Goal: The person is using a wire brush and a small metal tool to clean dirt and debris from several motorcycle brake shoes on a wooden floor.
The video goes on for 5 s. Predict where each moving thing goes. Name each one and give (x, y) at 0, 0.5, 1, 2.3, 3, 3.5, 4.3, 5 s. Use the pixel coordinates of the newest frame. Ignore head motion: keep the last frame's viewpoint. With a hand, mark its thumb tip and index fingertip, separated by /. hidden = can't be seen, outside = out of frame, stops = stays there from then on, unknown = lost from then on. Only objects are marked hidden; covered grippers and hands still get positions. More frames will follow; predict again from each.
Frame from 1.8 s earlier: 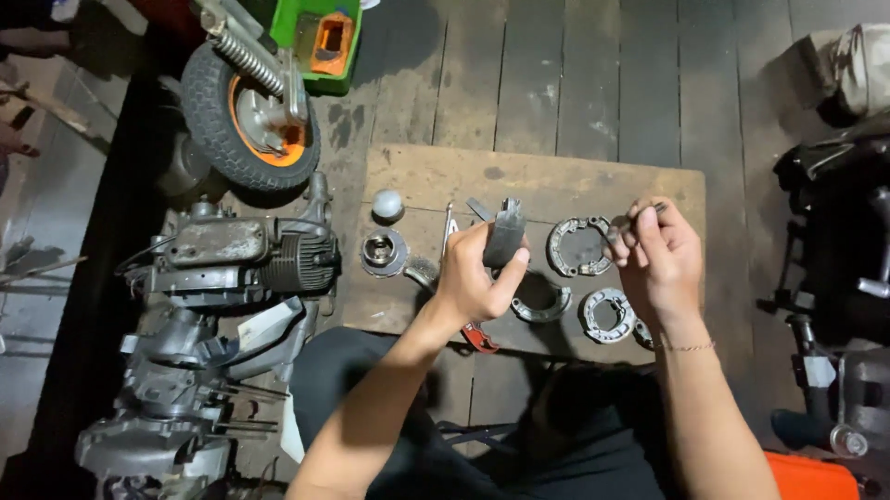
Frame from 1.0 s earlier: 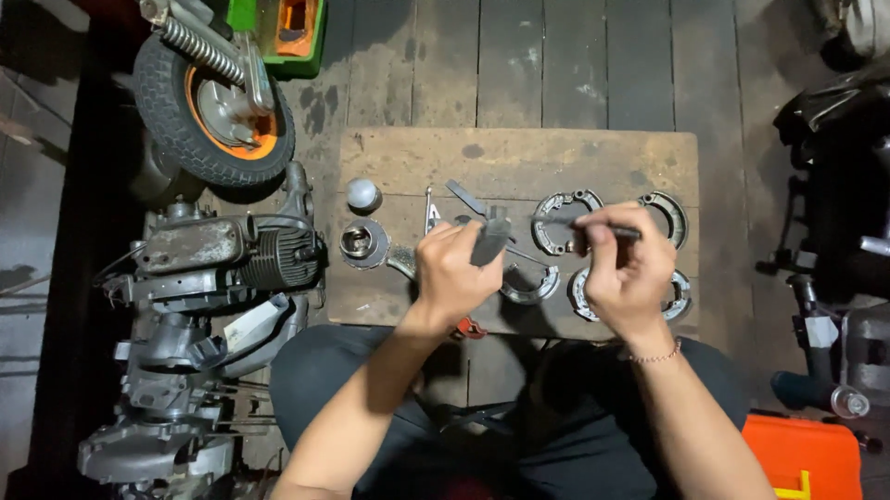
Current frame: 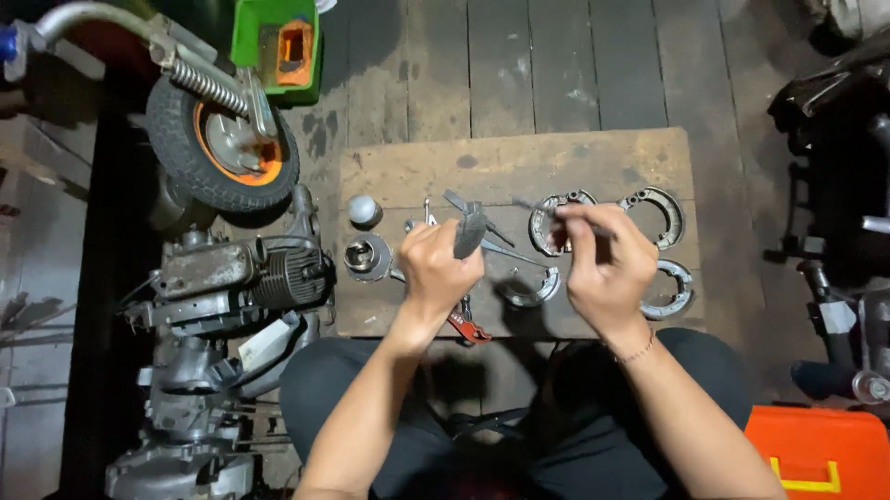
small thin wire brush: (553, 211) (548, 227) (548, 233) (543, 216) (532, 231) (544, 217) (530, 239) (529, 226)
left hand: (462, 230)/(462, 252) (456, 231)/(458, 249) (463, 231)/(463, 252) (464, 227)/(458, 250) (470, 229)/(459, 250) (463, 231)/(454, 253) (485, 231)/(456, 251) (461, 228)/(454, 248)
right hand: (570, 211)/(554, 216) (541, 219)/(534, 223) (549, 222)/(536, 226) (555, 218)/(545, 220) (546, 231)/(541, 230) (546, 217)/(540, 220) (540, 237)/(532, 238) (538, 223)/(530, 226)

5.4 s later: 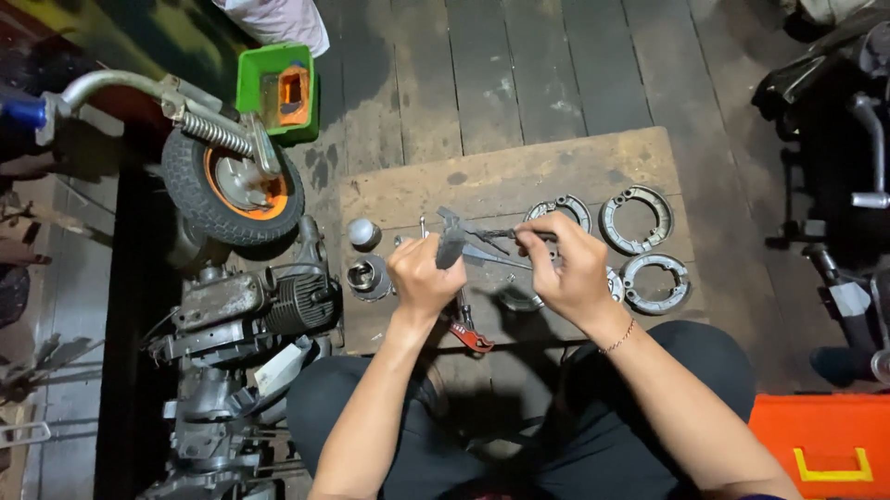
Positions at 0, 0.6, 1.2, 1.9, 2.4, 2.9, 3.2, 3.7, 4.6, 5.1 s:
small thin wire brush: (513, 233) (520, 232) (509, 240) (523, 228) (534, 217) (522, 233) (539, 225) (529, 220) (516, 236) (539, 215)
left hand: (446, 239)/(443, 263) (445, 243)/(441, 260) (454, 243)/(446, 257) (470, 240)/(446, 261) (452, 238)/(442, 258) (471, 244)/(454, 262) (456, 242)/(452, 259) stops
right hand: (522, 226)/(515, 231) (524, 221)/(518, 230) (512, 234)/(511, 240) (522, 220)/(518, 225) (541, 211)/(529, 216) (529, 223)/(517, 229) (545, 216)/(530, 223) (532, 212)/(527, 216) (521, 231)/(511, 232) (541, 209)/(535, 215)

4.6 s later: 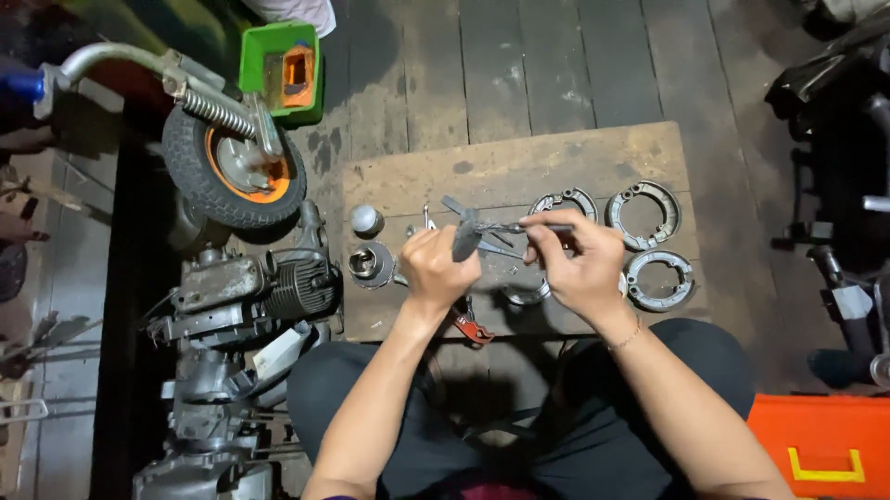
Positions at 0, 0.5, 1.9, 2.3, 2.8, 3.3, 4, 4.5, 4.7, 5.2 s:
curved brake shoe with dark lining: (466, 237) (460, 234) (465, 236) (465, 240) (477, 247) (480, 251) (481, 256) (481, 256) (486, 258) (471, 250)
small thin wire brush: (526, 228) (549, 207) (538, 216) (544, 206) (544, 213) (552, 221) (566, 208) (565, 207) (561, 222) (535, 254)
left hand: (463, 233)/(459, 251) (458, 230)/(452, 250) (474, 232)/(454, 248) (464, 232)/(457, 254) (490, 237)/(466, 256) (483, 240)/(468, 259) (491, 247)/(469, 268) (482, 246)/(471, 271) (483, 248)/(473, 271) (474, 241)/(468, 268)
right hand: (531, 223)/(521, 223) (552, 201)/(545, 207) (537, 210)/(527, 213) (548, 201)/(538, 201) (549, 207)/(539, 208) (556, 210)/(545, 217) (574, 196)/(560, 204) (564, 198)/(552, 207) (571, 203)/(557, 216) (535, 252)/(531, 252)

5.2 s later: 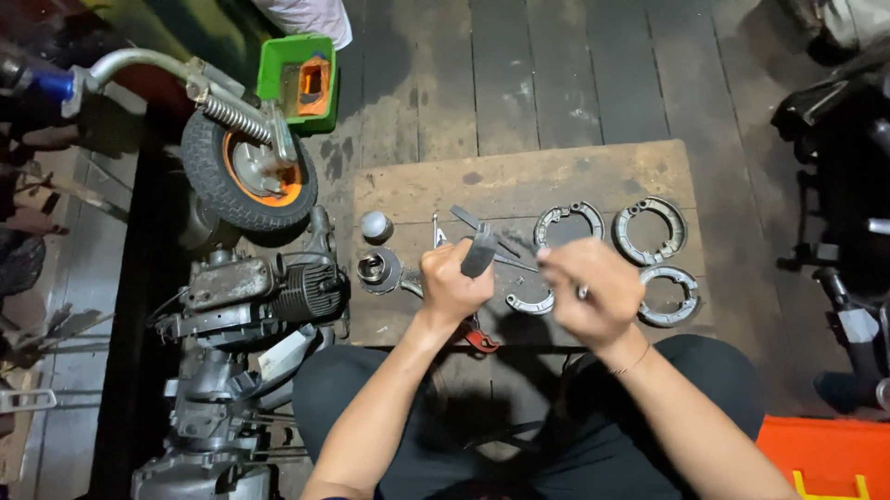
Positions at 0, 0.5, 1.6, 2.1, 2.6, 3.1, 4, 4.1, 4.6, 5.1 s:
small thin wire brush: (542, 260) (516, 257) (538, 269) (540, 245) (531, 260) (536, 250) (533, 256) (534, 250) (527, 263) (538, 248)
left hand: (482, 246)/(475, 273) (486, 248)/(477, 275) (486, 250)/(475, 276) (490, 245)/(469, 270) (496, 245)/(469, 266) (472, 240)/(457, 265) (490, 244)/(458, 263) (490, 246)/(457, 262) (476, 237)/(463, 260) (491, 244)/(454, 260)
right hand: (542, 258)/(539, 257) (521, 269)/(510, 259) (544, 277)/(540, 272) (547, 245)/(540, 248) (535, 262)/(529, 258) (537, 239)/(533, 249) (531, 254)/(530, 262) (543, 253)/(534, 253) (531, 269)/(524, 264) (545, 248)/(536, 246)

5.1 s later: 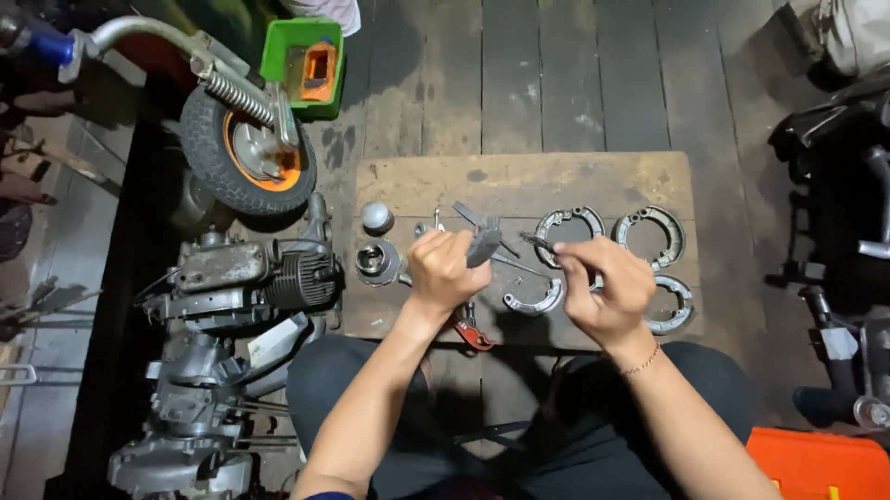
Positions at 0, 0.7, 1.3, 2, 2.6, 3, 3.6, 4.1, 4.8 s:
small thin wire brush: (553, 247) (555, 244) (570, 231) (566, 240) (562, 255) (545, 261) (571, 262) (547, 265) (577, 242)
left hand: (501, 242)/(462, 256) (502, 238)/(465, 256) (489, 234)/(473, 267) (495, 236)/(477, 275) (497, 241)/(476, 277) (493, 241)/(477, 275) stops
right hand: (562, 247)/(551, 246) (570, 241)/(558, 248) (578, 227)/(569, 234) (577, 235)/(568, 242) (567, 255)/(562, 255) (551, 262)/(545, 260) (561, 244)/(554, 248) (558, 263)/(548, 269) (587, 232)/(577, 247)

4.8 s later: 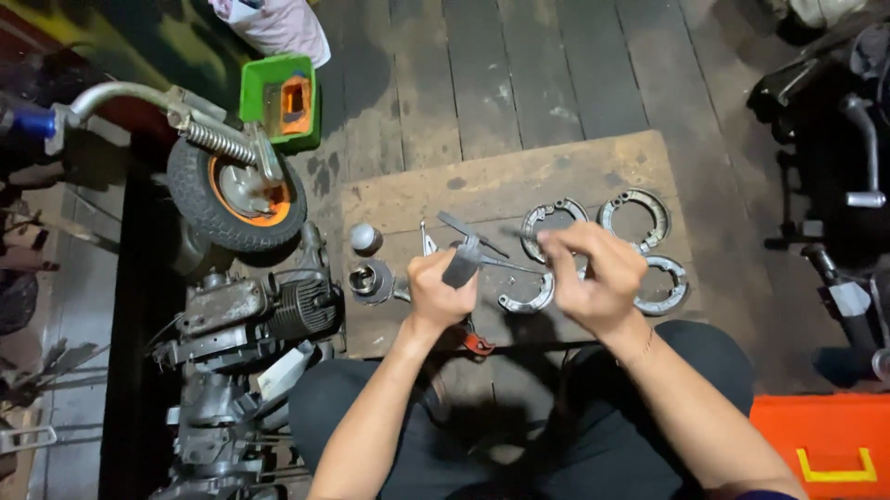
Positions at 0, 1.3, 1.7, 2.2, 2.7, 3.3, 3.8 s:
curved brake shoe with dark lining: (462, 265) (469, 263) (472, 264) (470, 265) (476, 269) (472, 266) (491, 274)
small thin wire brush: (541, 240) (526, 268) (527, 260) (540, 254) (538, 234) (541, 234) (516, 274)
left hand: (474, 254)/(463, 283) (471, 258)/(462, 283) (477, 256)/(465, 284) (474, 259)/(465, 282) (474, 262)/(466, 286) (469, 263)/(460, 286) (494, 274)/(474, 281)
right hand: (549, 229)/(542, 246) (532, 260)/(527, 272) (529, 240)/(523, 265) (552, 239)/(545, 266) (547, 224)/(540, 235) (550, 224)/(544, 240) (516, 268)/(515, 283)

